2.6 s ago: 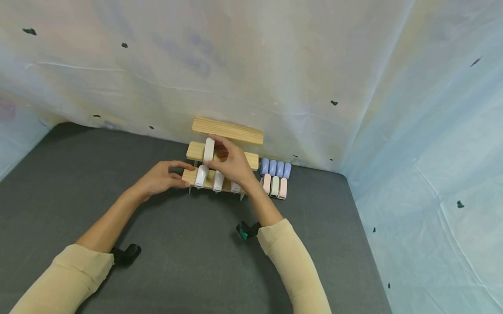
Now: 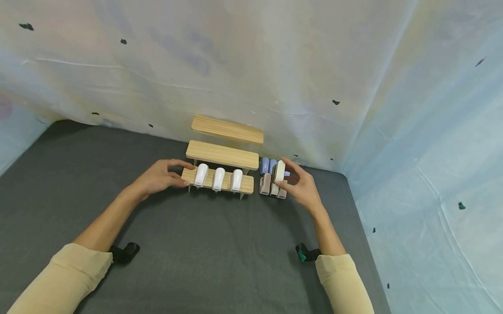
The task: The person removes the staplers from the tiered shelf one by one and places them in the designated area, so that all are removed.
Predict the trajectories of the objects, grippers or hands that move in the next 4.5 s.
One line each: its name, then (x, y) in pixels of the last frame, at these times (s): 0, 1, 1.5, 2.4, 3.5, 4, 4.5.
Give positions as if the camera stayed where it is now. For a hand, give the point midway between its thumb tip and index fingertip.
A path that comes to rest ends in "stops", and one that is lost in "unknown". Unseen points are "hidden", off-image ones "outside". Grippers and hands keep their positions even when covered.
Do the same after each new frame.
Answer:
pale green mini stapler: (279, 172) (295, 184) (292, 188) (292, 188) hidden (292, 187) (292, 187)
right hand: (275, 171) (292, 184) (288, 188) (290, 185) (269, 182) (251, 182) (244, 182)

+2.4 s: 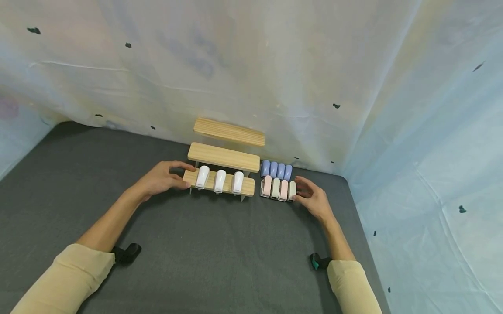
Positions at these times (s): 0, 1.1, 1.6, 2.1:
right hand: (290, 187) (270, 184) (252, 184) (245, 184)

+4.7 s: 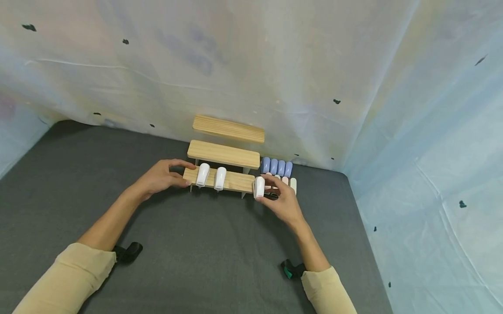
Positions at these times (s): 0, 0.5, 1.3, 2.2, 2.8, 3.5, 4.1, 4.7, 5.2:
white mini stapler: (259, 188) (269, 195) (269, 204) stops
right hand: (254, 187) (265, 196) (265, 205) (269, 196) (252, 188) (235, 182) (224, 180) (213, 178) (212, 179)

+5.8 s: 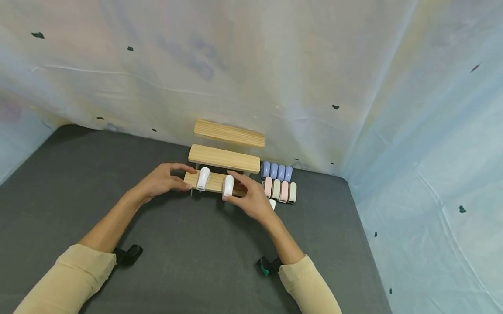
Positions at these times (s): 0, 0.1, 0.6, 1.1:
white mini stapler: (228, 186) (231, 187) (243, 190) (258, 194)
right hand: (220, 186) (223, 186) (235, 190) (253, 193)

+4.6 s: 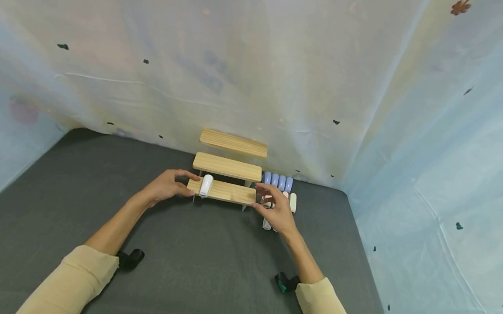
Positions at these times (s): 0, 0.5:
right hand: (248, 196) (231, 193)

